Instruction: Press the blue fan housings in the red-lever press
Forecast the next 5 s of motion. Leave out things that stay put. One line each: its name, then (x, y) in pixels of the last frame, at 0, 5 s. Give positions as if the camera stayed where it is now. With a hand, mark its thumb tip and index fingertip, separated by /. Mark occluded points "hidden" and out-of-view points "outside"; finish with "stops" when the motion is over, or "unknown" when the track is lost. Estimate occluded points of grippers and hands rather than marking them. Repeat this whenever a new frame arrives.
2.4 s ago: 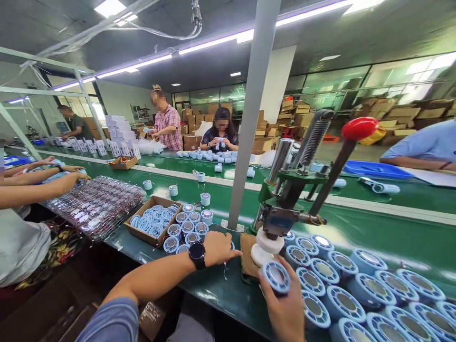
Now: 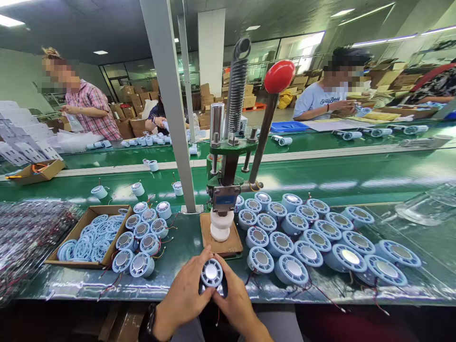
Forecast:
left hand: (207, 288)/(215, 253) (100, 209)/(104, 206)
right hand: (217, 285)/(212, 256) (187, 243)/(186, 227)

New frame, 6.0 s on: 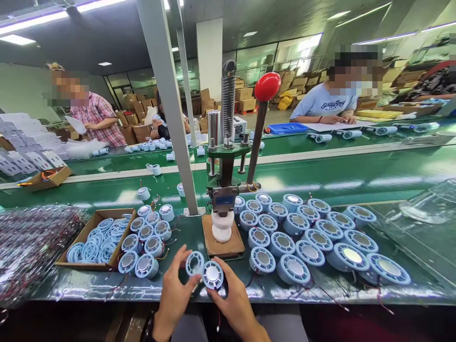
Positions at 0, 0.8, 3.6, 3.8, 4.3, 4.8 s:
blue fan housing: (212, 276) (213, 274) (224, 231) (230, 242) hidden hidden
blue fan housing: hidden hidden (182, 252) (187, 242) stops
blue slotted ring cover: (195, 264) (213, 272) (224, 228) (229, 239) hidden hidden
left hand: (199, 273)/(190, 249) (211, 286)/(206, 257) (187, 271)/(195, 264) (169, 245)/(183, 240) (106, 237)/(101, 238) (95, 219)/(96, 214)
right hand: (215, 285)/(212, 260) (217, 284)/(219, 253) (216, 230)/(237, 212) (222, 249)/(241, 228) unknown

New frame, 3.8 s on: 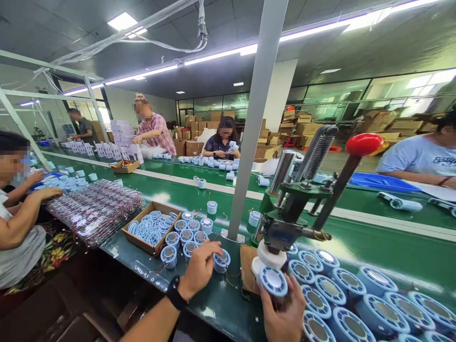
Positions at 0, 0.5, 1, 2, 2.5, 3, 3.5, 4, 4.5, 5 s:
red-knob press lever: (364, 144) (364, 144) (364, 144) (364, 144) (364, 144) (364, 144) (364, 144) (364, 144) (364, 144) (349, 142)
blue fan housing: (222, 260) (220, 260) (220, 260) (242, 303) (242, 305) (245, 306) (243, 307) (244, 307) (240, 291) (254, 256)
blue slotted ring cover: hidden hidden (158, 210) (220, 288) (243, 302) (246, 304) (243, 303) (244, 305) (241, 288) (255, 254)
left hand: (208, 254)/(222, 256) (155, 223)/(151, 222) (157, 205)/(156, 202) (216, 295)/(224, 272) (240, 313)/(241, 276) (241, 315)/(247, 278) (241, 318)/(236, 276) (241, 321)/(241, 281) (244, 302)/(244, 275) (264, 265)/(257, 244)

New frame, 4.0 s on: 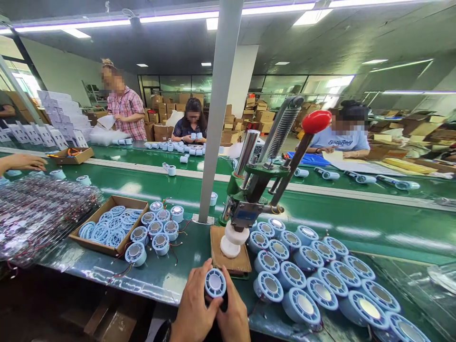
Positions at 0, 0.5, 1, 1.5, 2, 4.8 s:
red-knob press lever: (316, 122) (316, 122) (304, 120) (322, 113) (405, 304) (320, 119)
blue fan housing: (215, 284) (211, 271) (222, 237) (231, 242) (231, 243) hidden
blue slotted ring cover: (215, 282) (212, 269) (223, 234) hidden hidden hidden
left hand: (213, 298)/(212, 262) (215, 281)/(214, 256) (231, 243)/(225, 224) (239, 246)/(232, 226) (237, 252)/(229, 223) (196, 278)/(200, 261)
right hand: (218, 292)/(220, 268) (300, 193)/(302, 164) (316, 99)/(293, 111) (344, 95)/(312, 103) (338, 283)/(340, 280) (281, 197)/(282, 187)

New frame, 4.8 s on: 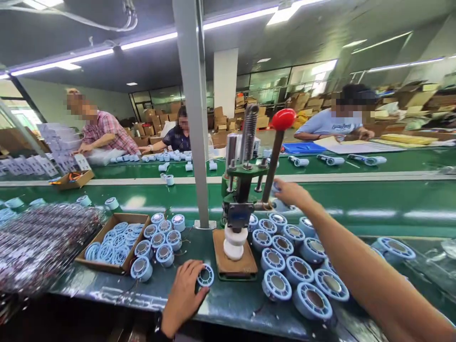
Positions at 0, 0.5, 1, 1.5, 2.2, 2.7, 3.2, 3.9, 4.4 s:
red-knob press lever: (283, 120) (283, 120) (283, 120) (283, 120) (283, 120) (283, 120) (283, 120) (310, 124) hidden
blue fan housing: (281, 202) (218, 287) (191, 247) (191, 246) (191, 246) (191, 246) (191, 246) (191, 246) (195, 251)
blue fan housing: hidden hidden hidden (230, 299) (224, 294) (225, 294) (224, 292) (234, 245) (232, 249)
blue slotted ring cover: (205, 276) (199, 280) (183, 292) (202, 293) (226, 290) (226, 290) (224, 289) hidden hidden
left hand: (203, 288)/(205, 270) (196, 291)/(203, 264) (177, 305)/(184, 277) (201, 299)/(190, 273) (223, 300)/(219, 266) (226, 298)/(217, 268) (227, 294)/(221, 268) (235, 251)/(228, 230) (186, 254)/(198, 240)
right hand: (276, 193)/(276, 183) (226, 292)/(206, 275) (198, 267)/(190, 245) (226, 303)/(226, 279) (229, 302)/(232, 273) (230, 299)/(236, 271) (263, 268)/(252, 235) (290, 118)/(278, 124) unknown

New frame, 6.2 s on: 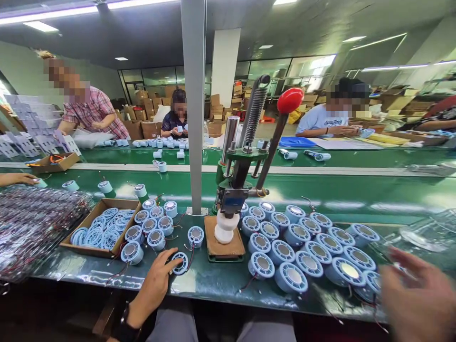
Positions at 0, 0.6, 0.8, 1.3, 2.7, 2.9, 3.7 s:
red-knob press lever: (290, 101) (290, 101) (290, 101) (290, 101) (307, 103) (302, 103) (285, 104)
blue fan housing: (196, 237) (197, 264) (209, 276) (208, 277) (225, 230) stops
blue slotted ring cover: (179, 263) (175, 262) (181, 262) (209, 274) hidden hidden hidden
left hand: (165, 270)/(183, 261) (176, 269)/(179, 247) (181, 269)/(181, 246) (206, 283)/(209, 254) (233, 238)/(228, 217) (232, 240)/(223, 213) (179, 200)/(178, 196)
right hand: (347, 260)/(348, 249) (197, 273)/(188, 266) (209, 287)/(205, 264) (211, 282)/(212, 259) (326, 97)/(290, 102) unknown

